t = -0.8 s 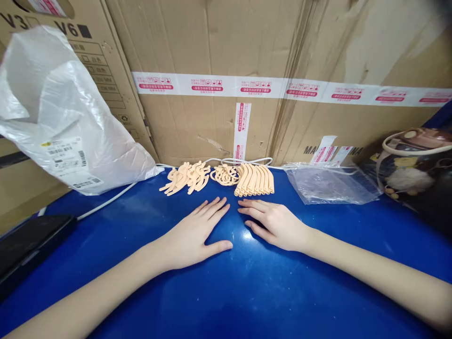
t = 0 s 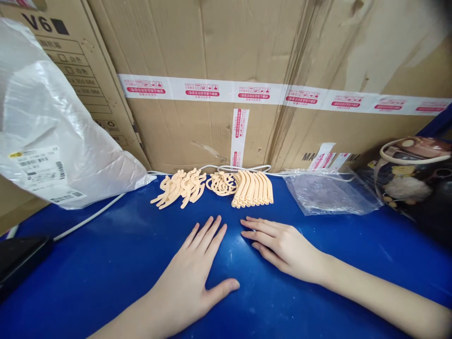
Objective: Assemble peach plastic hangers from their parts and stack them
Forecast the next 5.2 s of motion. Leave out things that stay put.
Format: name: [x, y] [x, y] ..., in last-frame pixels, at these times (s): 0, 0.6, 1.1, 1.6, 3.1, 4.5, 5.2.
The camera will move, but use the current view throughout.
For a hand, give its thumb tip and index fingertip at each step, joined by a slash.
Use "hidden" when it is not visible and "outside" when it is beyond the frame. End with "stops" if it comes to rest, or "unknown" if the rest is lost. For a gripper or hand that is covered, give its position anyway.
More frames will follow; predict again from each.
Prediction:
long curved peach hanger arm: hidden hidden hidden hidden [275, 178] [237, 253] [237, 255]
long curved peach hanger arm: hidden hidden hidden hidden [279, 176] [234, 246] [234, 247]
left hand: [235, 282]/[229, 227] [233, 255]/[229, 219] [232, 256]/[228, 219] [227, 256]/[227, 220] [228, 256]/[226, 218] [217, 259]/[211, 249] [215, 261]/[209, 256]
right hand: [257, 246]/[242, 237] [248, 260]/[235, 225] unknown

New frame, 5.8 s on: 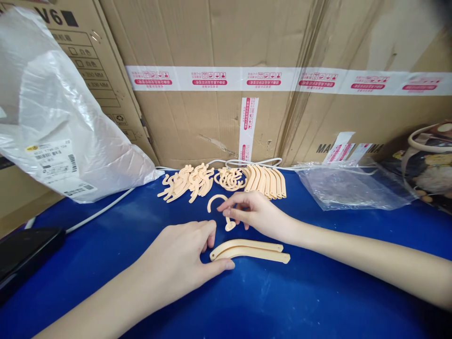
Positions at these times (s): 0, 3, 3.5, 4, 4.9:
right hand: [225, 213]/[217, 213] [275, 240]/[267, 244] [274, 240]/[268, 243] [270, 234]/[262, 238] [270, 236]/[261, 238]

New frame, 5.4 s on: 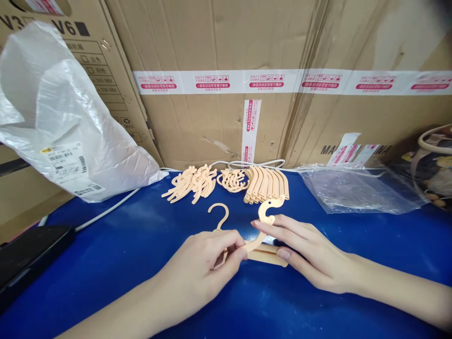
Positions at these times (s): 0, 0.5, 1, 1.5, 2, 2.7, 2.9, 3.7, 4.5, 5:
small notched peach hanger end piece: [264, 223] [281, 206] [274, 217] [278, 238] [279, 231] [285, 232] [270, 228] [262, 230] [257, 229] [250, 232]
small notched peach hanger end piece: hidden hidden [206, 177] [260, 230] [261, 233] [265, 237] [260, 236] [255, 235] [252, 231] [251, 222]
left hand: [247, 248]/[241, 265] [198, 200]/[186, 204] [202, 195]/[200, 202] [233, 232]/[243, 235] [238, 234]/[245, 242] [246, 254]/[249, 262] [238, 241]/[245, 250] [235, 233]/[249, 234] [232, 231]/[244, 232] [230, 227]/[243, 224]
right hand: [280, 249]/[255, 225] [284, 211]/[284, 188] [285, 214]/[280, 207] [281, 240]/[279, 241] [281, 235]/[280, 238] [286, 235]/[288, 241] [286, 225]/[283, 231] [280, 233]/[264, 224] [274, 231]/[263, 233] [270, 235]/[270, 215]

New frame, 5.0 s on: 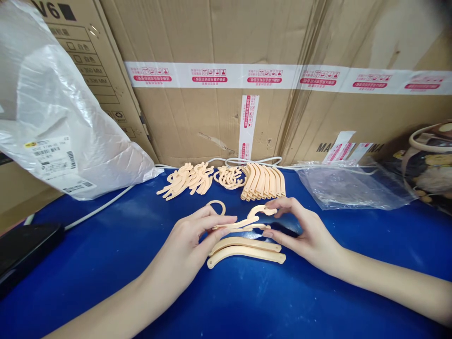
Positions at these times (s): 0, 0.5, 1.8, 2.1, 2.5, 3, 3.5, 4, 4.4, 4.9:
long curved peach hanger arm: [245, 251] [245, 251] [245, 251] [245, 251] [245, 251] [245, 251] [246, 252] [240, 244] [213, 228] [228, 240]
peach hanger hook: [220, 206] [220, 206] [220, 206] [220, 206] [222, 213] [244, 209] [269, 214] [270, 214] [266, 222] [266, 226]
left hand: [227, 224]/[240, 221] [230, 225]/[240, 224] [227, 229]/[232, 213] [212, 225]/[210, 218] [218, 229]/[212, 230] [229, 234]/[229, 234] [234, 262]/[227, 255] [230, 223]/[223, 224] [225, 241]/[213, 245] [236, 249]/[230, 259]
right hand: [267, 231]/[267, 212] [269, 222]/[263, 214] [272, 212]/[265, 206] [277, 215]/[268, 213] [277, 222]/[267, 224] [272, 244]/[248, 223] [270, 223]/[263, 221] [269, 222]/[263, 220] [268, 228]/[264, 222] [267, 237]/[269, 235]

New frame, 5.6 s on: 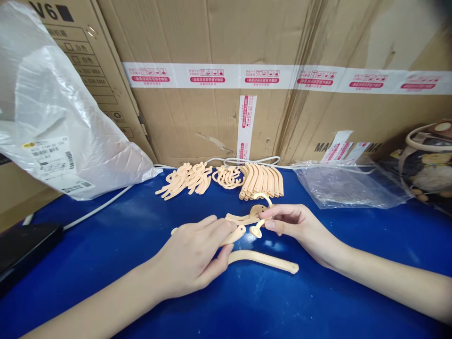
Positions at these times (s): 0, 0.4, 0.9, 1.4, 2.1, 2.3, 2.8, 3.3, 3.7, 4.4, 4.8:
long curved peach hanger arm: [227, 236] [236, 242] [218, 234] [222, 235] [223, 236] [223, 237] [218, 232] [217, 232] [215, 232] [215, 232] [209, 230]
peach hanger hook: [266, 211] [267, 214] [265, 214] [268, 215] [266, 224] [267, 224] [265, 223] [265, 223] [265, 222] stops
left hand: [228, 244]/[235, 241] [236, 249]/[247, 238] [237, 248]/[247, 237] [237, 244]/[248, 233] [236, 249]/[252, 241] [236, 250]/[251, 241] [227, 245]/[249, 237] [229, 245]/[248, 236] [229, 244]/[247, 235] [228, 242]/[248, 230] [239, 240]/[241, 239]
right hand: [264, 227]/[260, 219] [264, 229]/[262, 223] [265, 226]/[260, 222] [265, 228]/[261, 223] [264, 238]/[260, 233] [265, 240]/[260, 235] [263, 237]/[260, 235] [264, 237]/[259, 236] [261, 233]/[258, 234] [261, 233]/[259, 237] [261, 237]/[252, 231]

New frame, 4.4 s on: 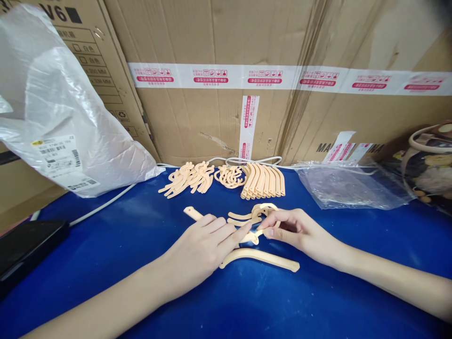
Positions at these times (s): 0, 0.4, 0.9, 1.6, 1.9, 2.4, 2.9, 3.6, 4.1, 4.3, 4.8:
long curved peach hanger arm: [218, 230] [212, 228] [203, 251] [205, 267] [206, 276] [207, 279] [209, 276] [213, 270] [216, 271] [215, 266] [197, 253]
long curved peach hanger arm: [260, 255] [260, 255] [253, 253] [272, 247] [272, 249] [271, 250] [271, 256] [271, 258] [271, 257] [272, 254] [265, 244]
peach hanger hook: [265, 220] [264, 219] [229, 201] [235, 211] [242, 217] [242, 216] [241, 215] [245, 217] [246, 219] [246, 219] [252, 225]
left hand: [231, 239]/[251, 228] [241, 238]/[243, 237] [238, 227]/[237, 229] [240, 222]/[245, 222] [246, 233]/[252, 234] [249, 239]/[248, 240] [250, 240]/[246, 240] [251, 241]/[252, 239] [250, 243]/[251, 243] [243, 243]/[246, 251] [243, 256]/[252, 238]
right hand: [262, 231]/[260, 235] [263, 235]/[255, 229] [259, 258]/[254, 252] [262, 252]/[272, 260] [261, 254]/[272, 256] [261, 256]/[271, 258] [263, 259]/[276, 261] [261, 261]/[278, 262] [260, 260]/[278, 262] [259, 259]/[278, 260] [257, 252]/[265, 228]

